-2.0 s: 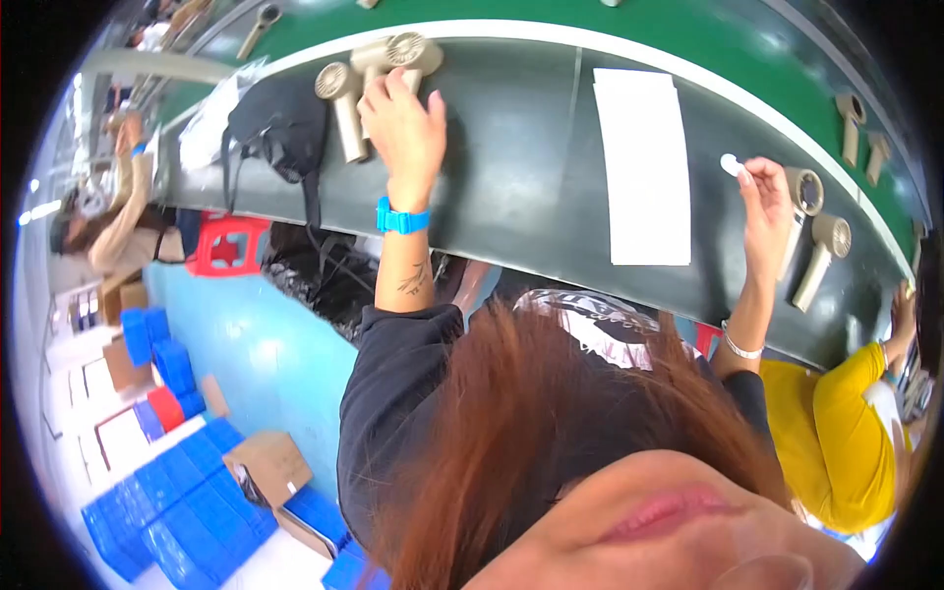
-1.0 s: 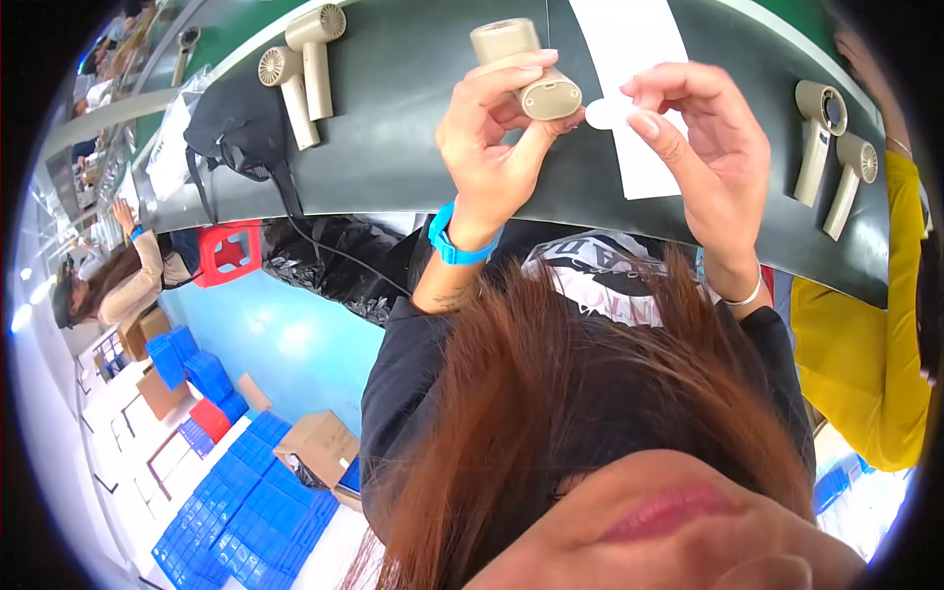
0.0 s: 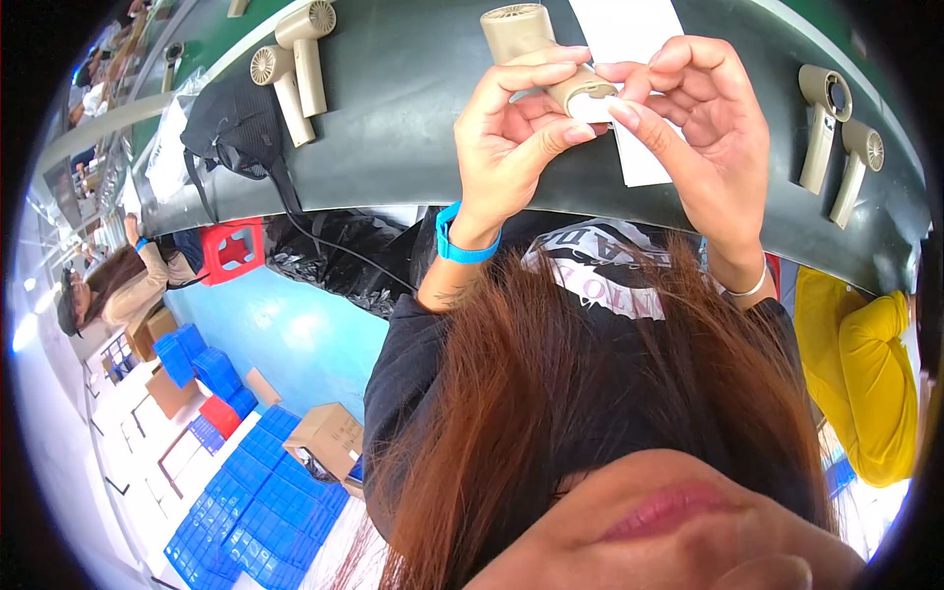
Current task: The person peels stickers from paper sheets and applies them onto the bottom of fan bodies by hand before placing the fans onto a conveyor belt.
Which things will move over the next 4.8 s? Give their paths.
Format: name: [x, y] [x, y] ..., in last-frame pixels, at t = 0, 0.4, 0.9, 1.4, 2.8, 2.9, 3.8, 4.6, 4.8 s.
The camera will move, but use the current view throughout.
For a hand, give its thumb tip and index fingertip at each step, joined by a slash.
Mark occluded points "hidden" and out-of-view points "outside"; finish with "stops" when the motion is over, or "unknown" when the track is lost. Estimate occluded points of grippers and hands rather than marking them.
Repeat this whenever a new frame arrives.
beige handheld fan: [543, 59] [546, 60] [557, 59] [569, 63] hidden hidden hidden hidden hidden
white oval sticker: [590, 108] [589, 109] [597, 109] [610, 117] hidden hidden hidden hidden hidden
white sticker sheet stack: [634, 74] [634, 74] [634, 74] [634, 74] [648, 69] [644, 69] [641, 63] [655, 65] [655, 65]
left hand: [585, 126]/[565, 67] [585, 126]/[565, 68] [592, 128]/[574, 73] [606, 129]/[588, 77] [605, 41]/outside [615, 55]/[606, 4] [620, 56]/outside [622, 49]/outside [628, 19]/outside
right hand: [621, 109]/[651, 62] [622, 108]/[650, 63] [625, 111]/[654, 65] [638, 112]/[664, 52] [664, 35]/[661, 23] [639, 13]/[638, 3] [624, 30]/[620, 28] unknown

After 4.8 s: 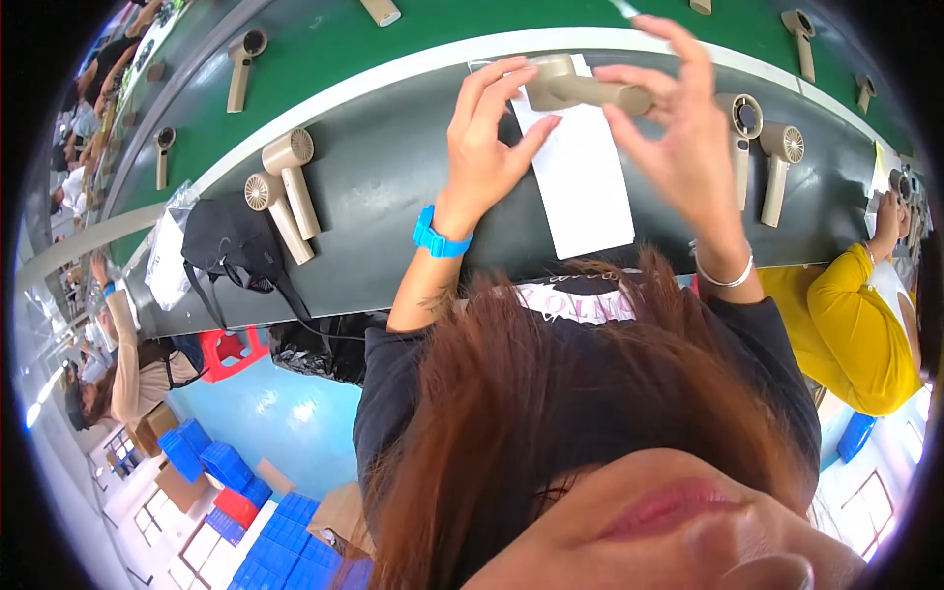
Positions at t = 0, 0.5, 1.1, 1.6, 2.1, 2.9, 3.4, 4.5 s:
beige handheld fan: [578, 88] [544, 97] [554, 101] [554, 98] [555, 96] [557, 97] [558, 98] [541, 5]
white oval sticker: [625, 9] [615, 110] [586, 133] [587, 131] [588, 129] [590, 131] [595, 133] [552, 42]
left hand: [554, 122]/[535, 70] [570, 143]/[567, 100] [578, 157]/[576, 101] [578, 149]/[579, 99] [579, 147]/[580, 97] [585, 144]/[585, 101] [588, 146]/[591, 105] [522, 2]/[519, 8]
right hand: [604, 105]/[642, 24] [638, 127]/[644, 96] [611, 132]/[631, 79] [613, 127]/[634, 79] [612, 128]/[634, 79] [611, 130]/[636, 79] [617, 130]/[644, 74] [565, 30]/[529, 2]

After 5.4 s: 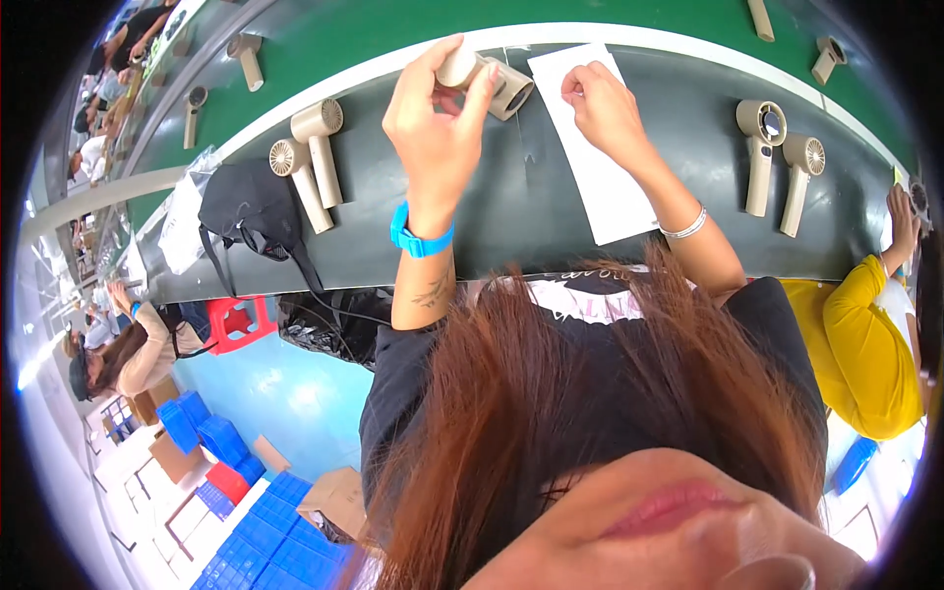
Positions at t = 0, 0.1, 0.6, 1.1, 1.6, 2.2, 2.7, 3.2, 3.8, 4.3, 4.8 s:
beige handheld fan: [490, 81] [494, 87] [503, 89] [533, 103] [535, 99] [538, 98] stops
white oval sticker: hidden hidden [591, 82] [564, 128] [570, 128] [574, 130] [572, 129] [583, 124] [583, 128] [590, 127] [583, 124]
left hand: [488, 65]/[456, 37] [493, 77]/[459, 50] [518, 108]/[492, 69] [568, 153]/[554, 93] [573, 151]/[563, 97] [572, 148]/[569, 101] stops
right hand: [569, 90]/[571, 82] [567, 91]/[569, 83] [590, 85]/[592, 79] [582, 125]/[596, 78] [587, 121]/[602, 83] [594, 124]/[604, 85] [610, 131]/[647, 102] [613, 131]/[633, 97] [603, 124]/[618, 84] [607, 122]/[637, 93] [615, 128]/[659, 106]

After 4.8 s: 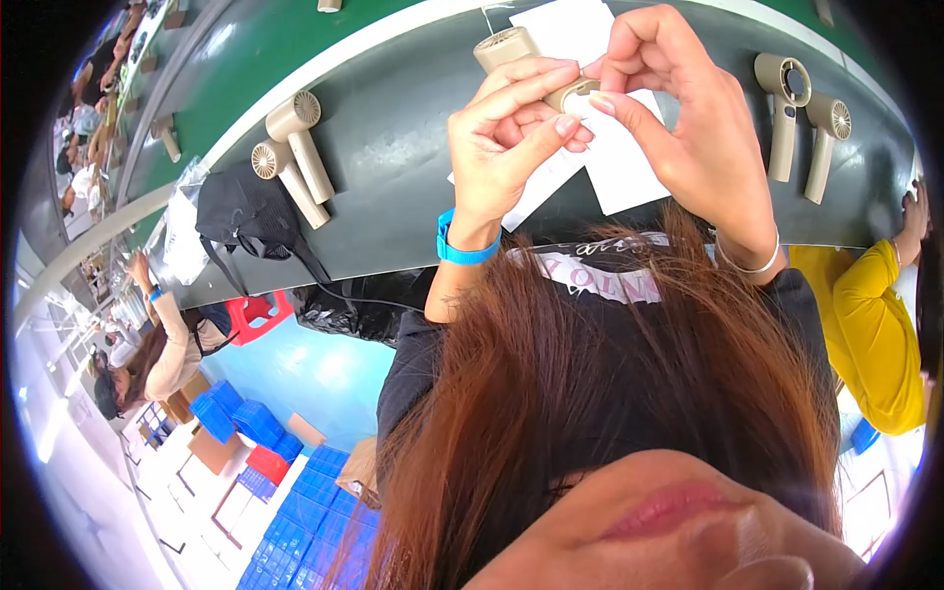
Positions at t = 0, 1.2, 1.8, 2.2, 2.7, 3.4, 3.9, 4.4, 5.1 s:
beige handheld fan: [531, 66] [540, 74] outside hidden hidden hidden hidden hidden hidden
white oval sticker: [580, 105] [598, 115] [515, 34] hidden hidden hidden hidden hidden hidden
white sticker sheet stack: [612, 115] [612, 115] [612, 115] [612, 115] [594, 109] [609, 126] [610, 109] [557, 109] [585, 101]
white sticker sheet: [540, 180] [540, 180] [540, 180] [540, 180] [560, 189] [581, 193] [605, 179] [594, 190] [607, 187]
left hand: [571, 121]/[569, 69] [591, 122]/[595, 86] [543, 32]/[539, 1] outside [550, 181]/[544, 126] [591, 149]/[561, 104] [618, 136]/[601, 78] [620, 165]/[602, 92] [614, 149]/[582, 59]
right hand: [621, 107]/[676, 81] [618, 102]/[613, 38] [624, 64]/[640, 28] [628, 36]/[632, 18] [599, 82]/[593, 58] [645, 179]/[661, 138] [658, 87]/[662, 55] [643, 115]/[643, 77] [617, 82]/[619, 73]

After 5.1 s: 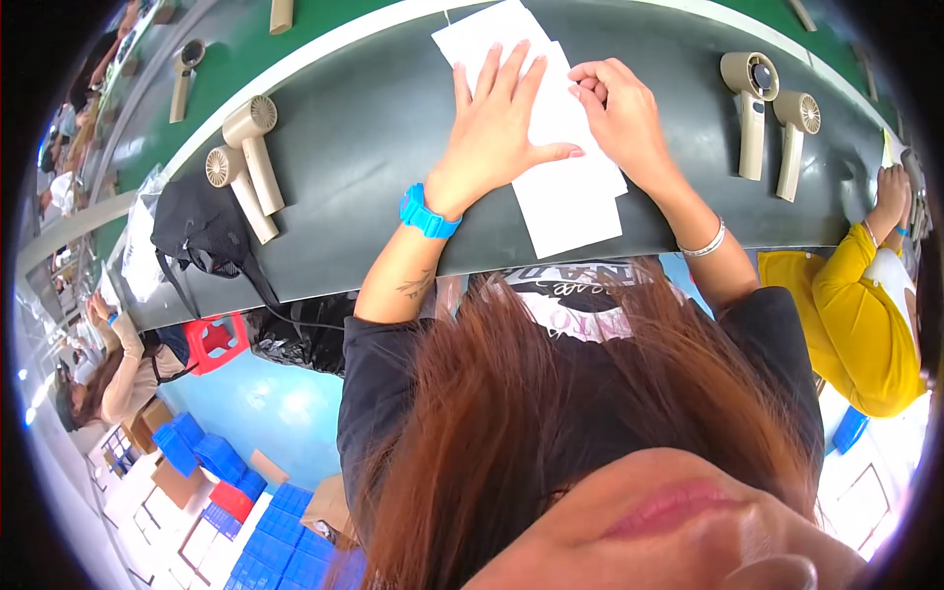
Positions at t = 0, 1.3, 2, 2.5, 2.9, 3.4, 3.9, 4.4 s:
beige handheld fan: [282, 15] [243, 7] [503, 90] [579, 125] [581, 125] [581, 121] [582, 124] [575, 107]
white oval sticker: hidden [625, 73] [622, 125] [611, 163] [608, 164] [607, 163] [606, 165] [582, 160]
left hand: [573, 155]/[539, 62] [253, 28]/[231, 37] [529, 94]/[481, 58] [599, 184]/[596, 118] [594, 176]/[598, 116] [593, 175]/[595, 116] [593, 178]/[598, 123] [583, 171]/[581, 125]
right hand: [576, 86]/[577, 76] [641, 78]/[640, 70] [653, 129]/[653, 97] [645, 164]/[675, 118] [642, 167]/[675, 124] [639, 167]/[674, 125] [636, 164]/[670, 129] [645, 131]/[697, 86]

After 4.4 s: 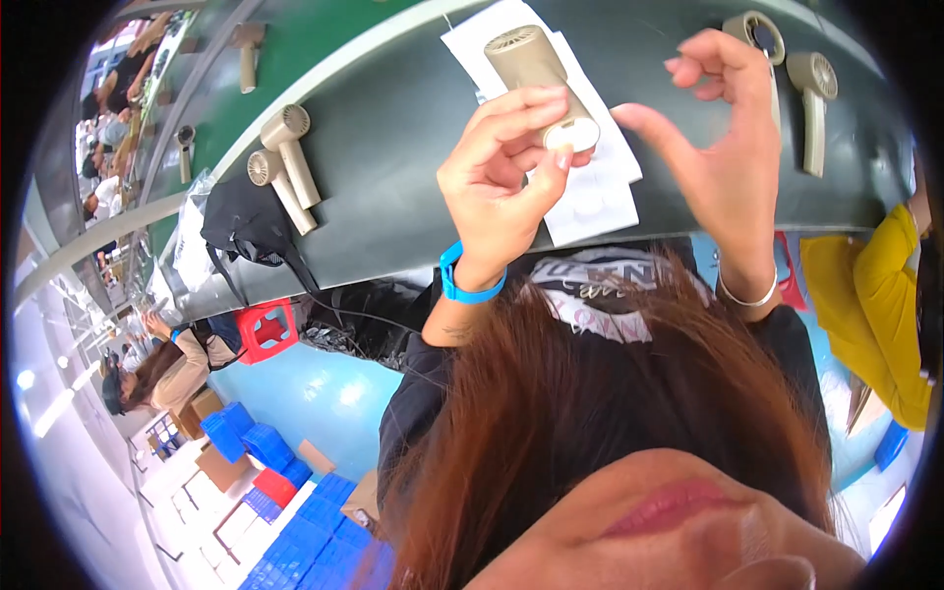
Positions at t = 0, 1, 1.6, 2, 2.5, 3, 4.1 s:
beige handheld fan: hidden hidden [522, 50] [544, 73] [549, 88] [553, 86] [544, 90]
white oval sticker: hidden hidden hidden [626, 100] [594, 122] [597, 124] [589, 129]
left hand: [575, 147]/[563, 102] [361, 1]/outside [526, 62]/[490, 18] [564, 104]/[539, 57] [583, 148]/[568, 87] [584, 144]/[574, 92] [578, 148]/[564, 99]
right hand: [633, 102]/[674, 47] [599, 99]/[599, 88] [597, 97]/[595, 89] [643, 104]/[655, 67] [619, 116]/[638, 56] [619, 116]/[642, 61] [616, 126]/[648, 66]

